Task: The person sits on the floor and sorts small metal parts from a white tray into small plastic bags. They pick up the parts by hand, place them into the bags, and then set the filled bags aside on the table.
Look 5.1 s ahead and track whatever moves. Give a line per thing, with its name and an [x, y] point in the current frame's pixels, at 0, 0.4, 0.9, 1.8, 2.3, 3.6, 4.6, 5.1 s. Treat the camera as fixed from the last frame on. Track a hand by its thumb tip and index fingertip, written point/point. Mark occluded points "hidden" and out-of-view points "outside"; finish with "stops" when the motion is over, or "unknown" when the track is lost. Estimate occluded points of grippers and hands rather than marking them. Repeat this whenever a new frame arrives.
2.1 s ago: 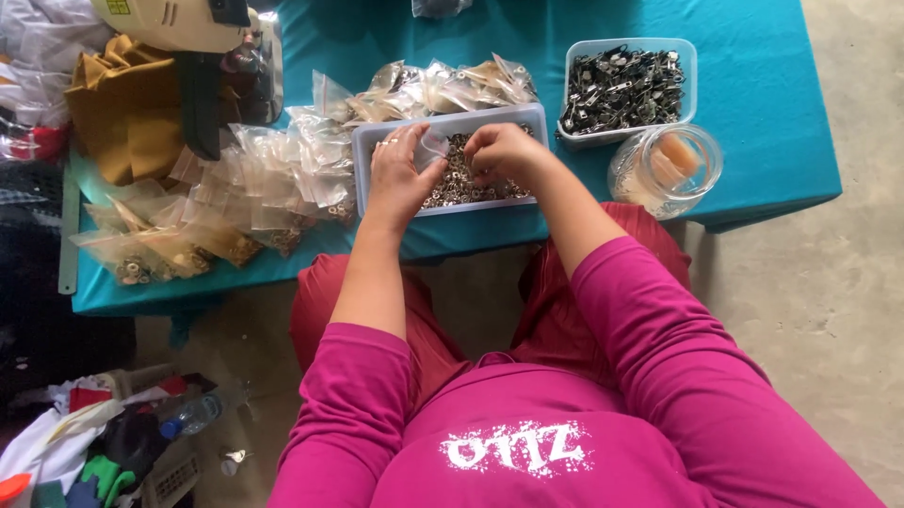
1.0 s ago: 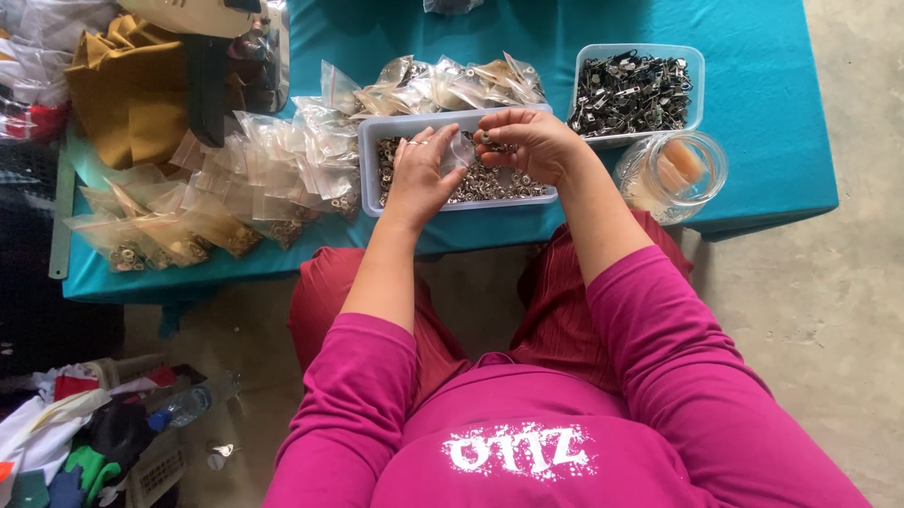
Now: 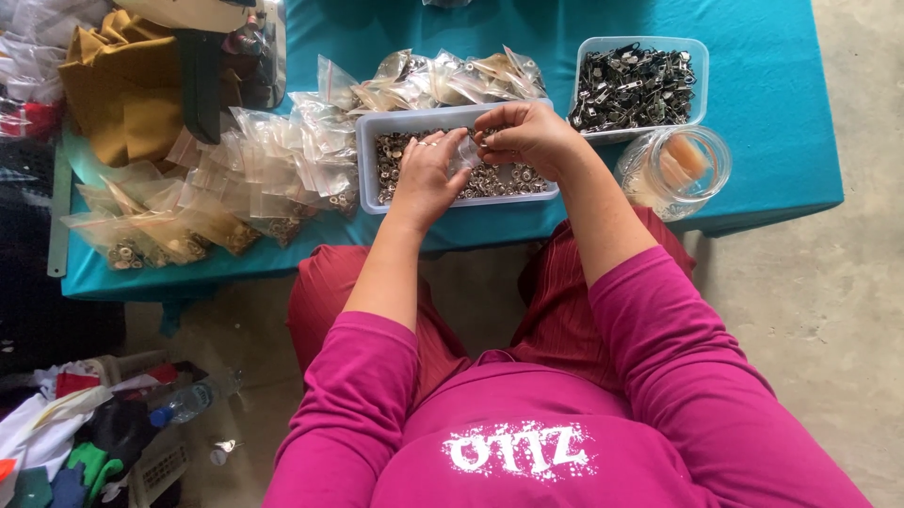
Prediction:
handful of small metal snap rings: [483, 138] [483, 140] [486, 140] [497, 156] [490, 159] [485, 139] stops
right hand: [488, 144]/[476, 123] [487, 144]/[476, 122] [493, 153]/[474, 123] [476, 145]/[478, 139] [476, 149]/[474, 142] [487, 142]/[478, 127] stops

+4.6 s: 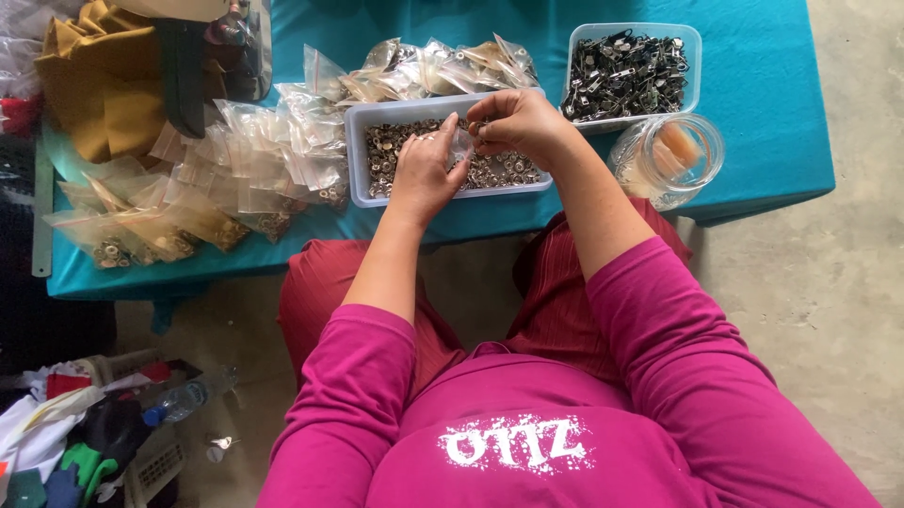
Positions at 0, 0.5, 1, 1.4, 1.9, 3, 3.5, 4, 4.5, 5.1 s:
small clear zip bag: [460, 145] [462, 144] [462, 144] [463, 144] [464, 145] [464, 145] [464, 146] [463, 147] [417, 118] [420, 121]
left hand: [470, 155]/[455, 114] [470, 155]/[456, 115] [471, 154]/[456, 114] [471, 154]/[457, 115] [471, 156]/[457, 114] [471, 154]/[457, 115] [472, 155]/[460, 115] [469, 155]/[458, 125] [431, 126]/[404, 81] [431, 133]/[407, 90]
right hand: [478, 134]/[469, 118] [483, 134]/[466, 121] [479, 139]/[464, 118] [475, 138]/[462, 124] [480, 140]/[465, 128] [487, 136]/[463, 125] [479, 132]/[460, 127] [461, 123]/[451, 125] [453, 186]/[442, 145] [477, 169]/[466, 171]

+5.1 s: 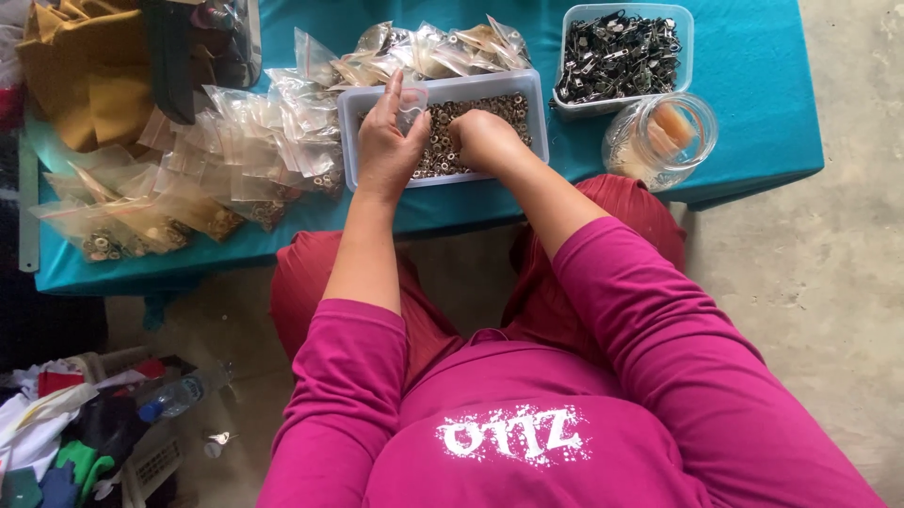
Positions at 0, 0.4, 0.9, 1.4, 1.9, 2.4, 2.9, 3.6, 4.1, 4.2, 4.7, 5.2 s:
small clear zip bag: [412, 103] [436, 121] [442, 125] [447, 128] stops
left hand: [424, 115]/[399, 70] [444, 133]/[427, 87] [448, 140]/[433, 93] [451, 143]/[440, 97] stops
right hand: [471, 153]/[460, 155] [465, 118]/[459, 107] [471, 103]/[466, 93] [463, 109]/[462, 90] [459, 114]/[451, 105] [461, 117]/[449, 102] [465, 122]/[445, 105] [462, 116]/[449, 104] [465, 122]/[448, 109] stops

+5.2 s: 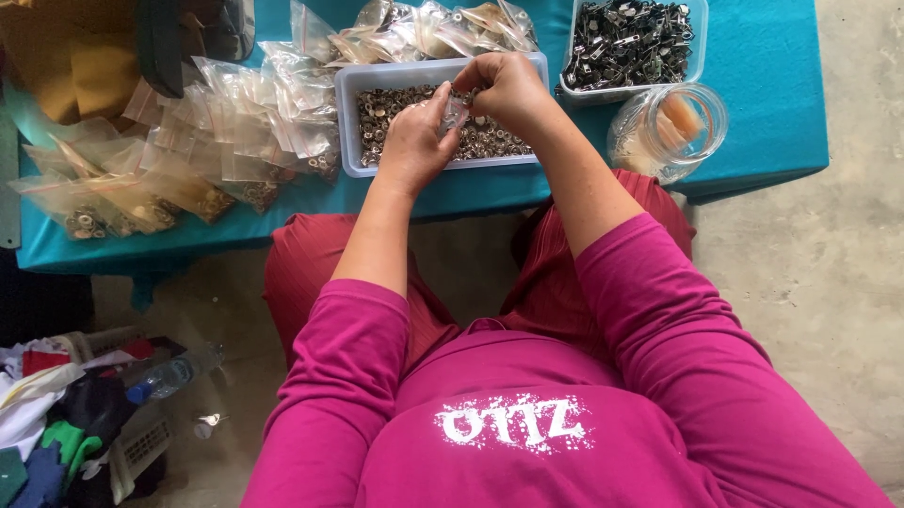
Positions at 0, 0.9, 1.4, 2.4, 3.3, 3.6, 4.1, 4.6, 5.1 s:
left hand: [459, 124]/[448, 82] [453, 132]/[449, 86] [457, 129]/[450, 87] [458, 140]/[454, 93] [467, 150]/[451, 87] [462, 136]/[455, 100] [459, 132]/[454, 100] [460, 124]/[455, 90] [437, 96]/[445, 54]
right hand: [474, 112]/[454, 88] [475, 104]/[451, 91] [472, 107]/[453, 93] [481, 127]/[469, 131] [470, 111]/[461, 118] [492, 89]/[463, 80] [474, 97]/[441, 83] [460, 62]/[444, 50] [449, 85]/[449, 97]

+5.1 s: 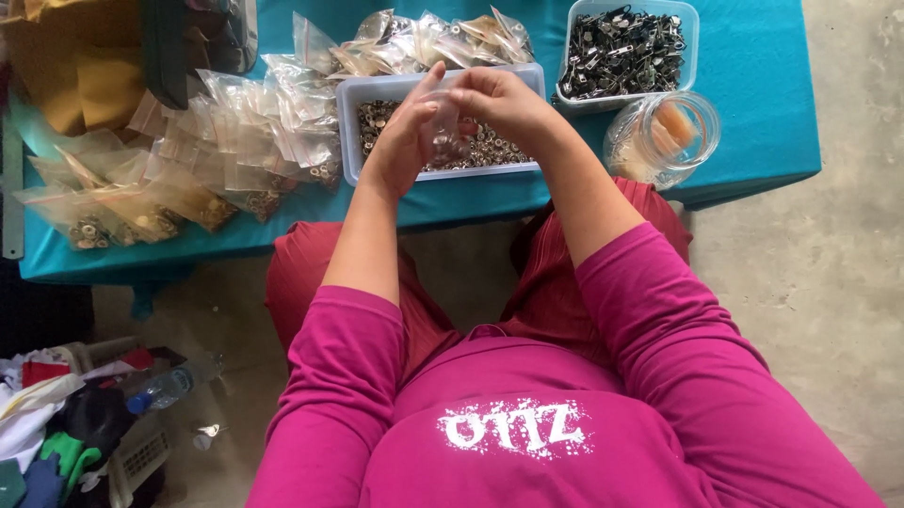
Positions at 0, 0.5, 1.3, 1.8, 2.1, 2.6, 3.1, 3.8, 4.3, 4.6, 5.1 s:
small clear zip bag: [444, 124] [449, 99] [515, 49] stops
small clear zip bag: hidden hidden hidden hidden hidden hidden [677, 128] [493, 135] [469, 108] [462, 133] [457, 146]
left hand: [434, 105]/[442, 65] [462, 124]/[463, 115] [438, 108]/[441, 94] [449, 109]/[452, 91] [459, 113]/[463, 93] [475, 116]/[479, 96] [479, 119]/[481, 98] [486, 131]/[498, 133] [468, 114]/[466, 116] [471, 123]/[470, 125] [472, 110]/[491, 113]
right hand: [446, 95]/[446, 107] [463, 75]/[468, 82] [516, 45]/[524, 44] [679, 98]/[678, 99] [653, 137]/[662, 126] [652, 137]/[664, 132] [707, 117]/[697, 116] [508, 111]/[508, 100] [484, 103]/[477, 81] [471, 122]/[466, 110] [476, 123]/[467, 117]

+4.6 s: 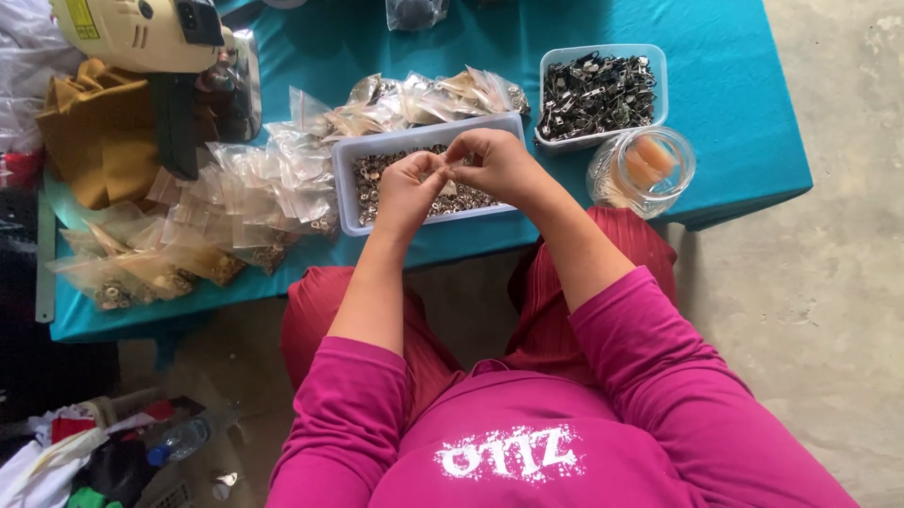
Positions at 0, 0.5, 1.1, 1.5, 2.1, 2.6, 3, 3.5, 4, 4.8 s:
small clear zip bag: [446, 181] [440, 194] [441, 211] [443, 224] [437, 217] [399, 159] [344, 146] [377, 144] [405, 153] [418, 167]
left hand: [455, 170]/[454, 172] [450, 161]/[470, 162] [479, 209]/[463, 208] [469, 204]/[476, 196] [464, 190]/[468, 183] [388, 141]/[398, 123] [311, 144]/[335, 114] [357, 139]/[361, 104] [407, 147]/[399, 113] [429, 178]/[421, 143]
right hand: [453, 170]/[447, 160] [457, 171]/[449, 167] [464, 158]/[463, 220] [452, 184]/[460, 218] [450, 178]/[443, 177] [437, 155]/[441, 169] [390, 211]/[369, 218] [430, 204]/[443, 202] [456, 210]/[462, 167] [460, 162]/[455, 143]

